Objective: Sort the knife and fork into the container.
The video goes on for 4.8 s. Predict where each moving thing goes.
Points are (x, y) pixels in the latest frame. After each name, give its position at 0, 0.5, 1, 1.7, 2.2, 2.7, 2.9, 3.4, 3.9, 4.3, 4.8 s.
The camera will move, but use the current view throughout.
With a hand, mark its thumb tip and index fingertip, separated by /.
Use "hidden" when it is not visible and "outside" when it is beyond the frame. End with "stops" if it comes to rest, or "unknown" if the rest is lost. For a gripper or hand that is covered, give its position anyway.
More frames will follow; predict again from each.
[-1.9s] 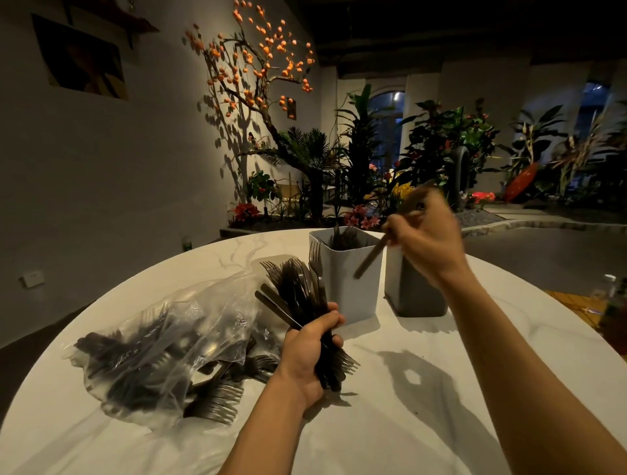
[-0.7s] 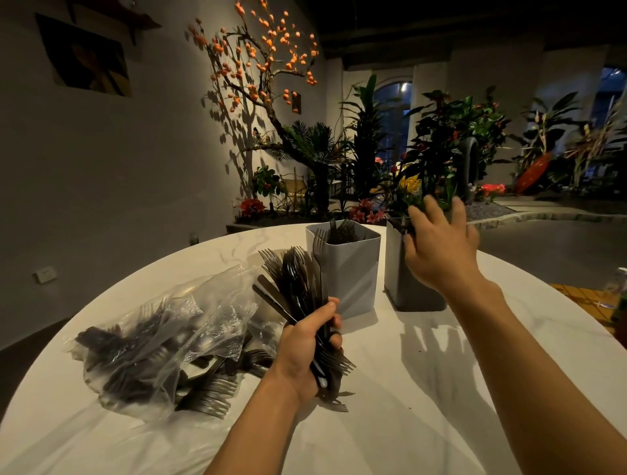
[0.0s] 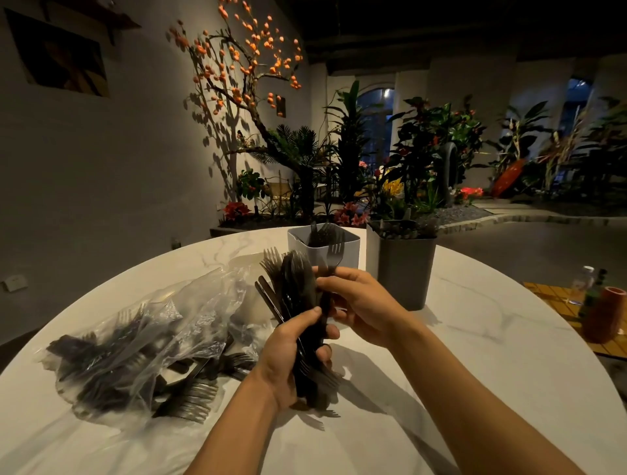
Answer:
bundle of black plastic cutlery: (304, 323) (309, 329) (311, 331) (309, 328) (302, 319) (300, 319) (300, 318) (299, 318) (300, 320) (291, 317) (302, 315)
a few black plastic forks: (329, 274) (350, 279) (366, 279) (352, 286) (381, 187) (373, 187) (391, 163) (347, 194) (332, 223) hidden hidden
black plastic knife: hidden hidden hidden hidden hidden hidden hidden hidden hidden (308, 282) (336, 264)
left hand: (323, 308)/(338, 315) (338, 320)/(351, 326) (343, 327)/(355, 336) (339, 323)/(348, 330) (330, 312)/(338, 320) (327, 310)/(338, 317) (328, 310)/(337, 317) (327, 311)/(336, 317) (327, 310)/(337, 316) (315, 303)/(328, 306) (327, 306)/(341, 312)
right hand: (319, 282)/(306, 276) (325, 268)/(319, 272) (389, 235)/(372, 239) (358, 253)/(343, 264) (378, 163)/(372, 174) (359, 183)/(356, 189) (386, 152)/(375, 153) (334, 205)/(339, 201) (324, 216)/(328, 209) (300, 256)/(311, 245) (341, 243)/(336, 244)

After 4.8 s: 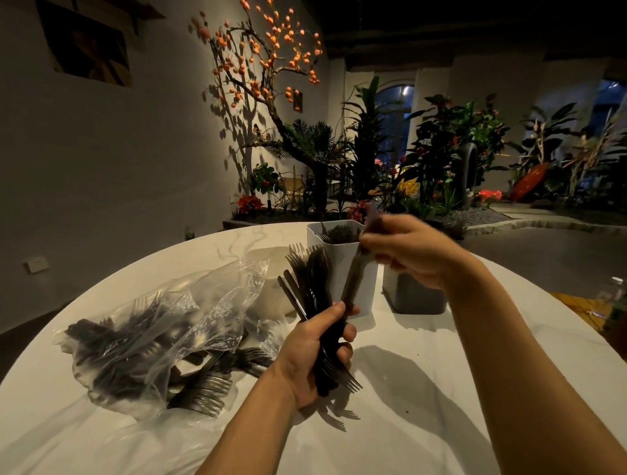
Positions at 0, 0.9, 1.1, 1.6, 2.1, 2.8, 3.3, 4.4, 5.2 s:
bundle of black plastic cutlery: (321, 313) (320, 317) (318, 315) (318, 316) (320, 317) (313, 332) (312, 332) (310, 333) (306, 329)
black plastic knife: (359, 262) (467, 187) (438, 212) hidden hidden hidden hidden hidden hidden
thick bunch of black plastic forks: hidden hidden hidden hidden hidden (334, 277) (337, 273) (344, 274) (346, 273)
left hand: (347, 305)/(362, 312) (346, 311)/(356, 313) (349, 311)/(358, 315) (337, 321)/(352, 310) (334, 325)/(347, 316) (331, 295)/(344, 298) (340, 304)/(345, 306) (326, 293)/(342, 293) (327, 298)/(332, 298)
right hand: (365, 240)/(359, 242) (471, 172)/(483, 165) (430, 225)/(445, 220) (403, 240)/(426, 214) (299, 285)/(315, 289) (332, 258)/(326, 253) (325, 242)/(330, 251) (336, 247)/(341, 248) (335, 240)/(331, 245)

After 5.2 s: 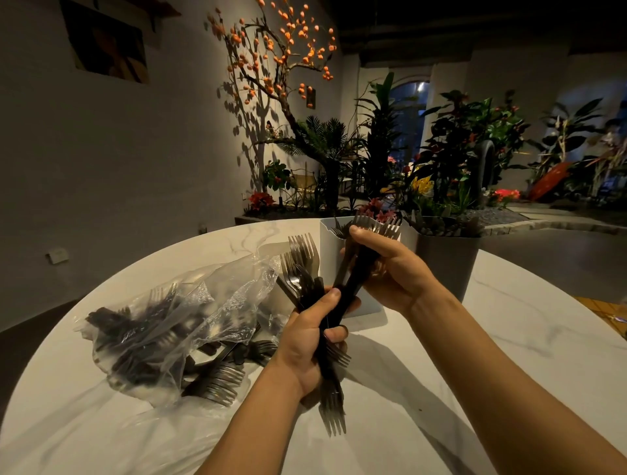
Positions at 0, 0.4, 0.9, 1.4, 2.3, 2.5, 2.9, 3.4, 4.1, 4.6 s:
thick bunch of black plastic forks: (360, 268) (354, 268) (361, 271) (367, 263) (369, 262) (366, 256) (386, 222) (380, 189) (417, 160) (369, 197)
right hand: (349, 234)/(345, 240) (344, 251)/(325, 247) (350, 267)/(333, 263) (342, 258)/(342, 276) (350, 262)/(352, 260) (339, 262)/(345, 273) (362, 222)/(366, 217) (359, 186)/(365, 191) (393, 151)/(391, 163) (352, 202)/(357, 208)

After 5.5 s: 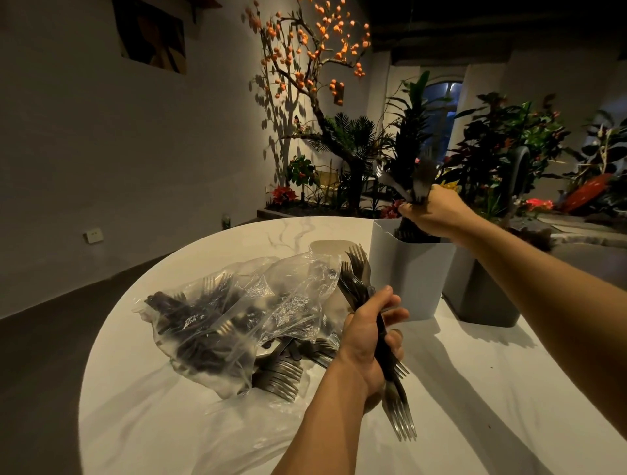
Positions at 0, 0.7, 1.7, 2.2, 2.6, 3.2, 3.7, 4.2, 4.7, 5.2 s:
thick bunch of black plastic forks: (415, 206) (417, 205) (442, 203) (460, 194) (474, 192) (440, 203) (419, 226) hidden hidden hidden
left hand: (393, 288)/(401, 304) (400, 291)/(400, 303) (401, 294)/(401, 305) (405, 299)/(403, 305) (404, 296)/(402, 307) (404, 294)/(402, 307) (378, 282)/(397, 302) (370, 285)/(389, 303) (374, 292)/(383, 312) (381, 290)/(382, 308)
right hand: (402, 205)/(407, 211) (394, 207)/(408, 200) (420, 184)/(423, 190) (436, 168)/(444, 183) (454, 149)/(476, 168) (420, 185)/(454, 168) (433, 189)/(425, 218) (397, 252)/(389, 264) (392, 346)/(380, 310) (453, 292)/(443, 287)

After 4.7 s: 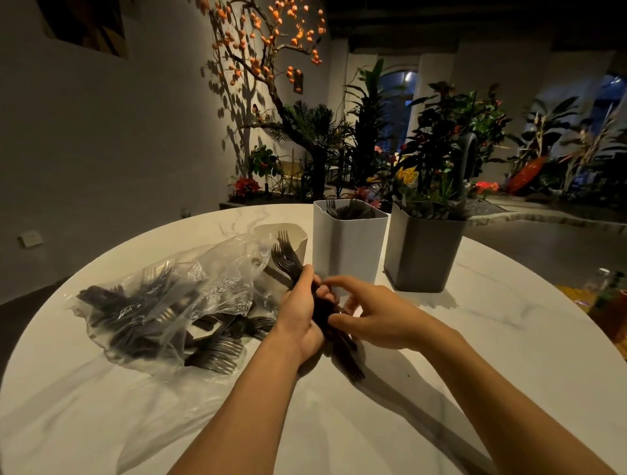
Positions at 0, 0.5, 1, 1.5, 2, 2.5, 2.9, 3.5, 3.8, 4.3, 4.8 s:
bundle of black plastic cutlery: (318, 306) (309, 309) (308, 313) (311, 312) (317, 311) (344, 307) (350, 297) (355, 304) (359, 304) (366, 301) (349, 295)
single black plastic fork: hidden (355, 273) (365, 179) (354, 192) hidden hidden hidden hidden hidden hidden hidden
left hand: (314, 268)/(321, 285) (319, 265)/(319, 282) (323, 260)/(323, 280) (326, 260)/(324, 281) (329, 270)/(323, 284) (368, 295)/(363, 306) (367, 287)/(372, 294) (371, 291)/(378, 298) (378, 300)/(379, 308) (370, 289)/(387, 300) (362, 285)/(373, 289)
right hand: (328, 315)/(318, 284) (381, 261)/(373, 258) (394, 142)/(381, 146) (347, 200)/(354, 183) (329, 227)/(341, 231) (341, 270)/(329, 285) (356, 265)/(338, 274) (362, 272)/(340, 268) (356, 265)/(345, 268) (375, 250)/(353, 253) (377, 241)/(341, 263)

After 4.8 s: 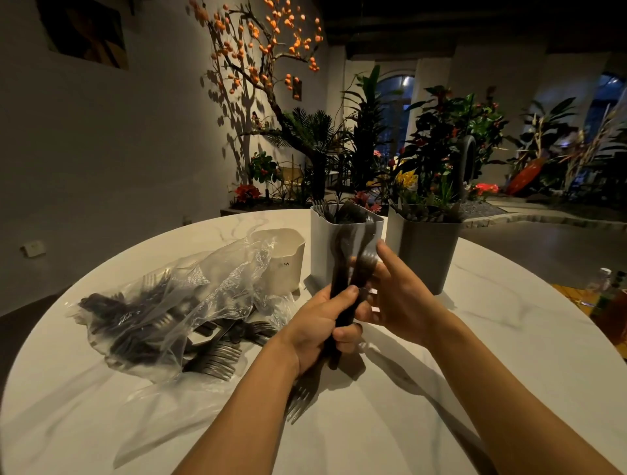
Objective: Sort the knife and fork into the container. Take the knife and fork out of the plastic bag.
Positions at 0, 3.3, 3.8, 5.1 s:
bundle of black plastic cutlery: (346, 299) (362, 269) (403, 180) (340, 209)
left hand: (358, 288)/(369, 292) (377, 301)/(362, 298) (357, 297)/(355, 298) (368, 294)/(367, 293)
right hand: (372, 244)/(338, 267) (351, 262)/(353, 258) (399, 167)/(402, 174) (343, 233)/(337, 219)

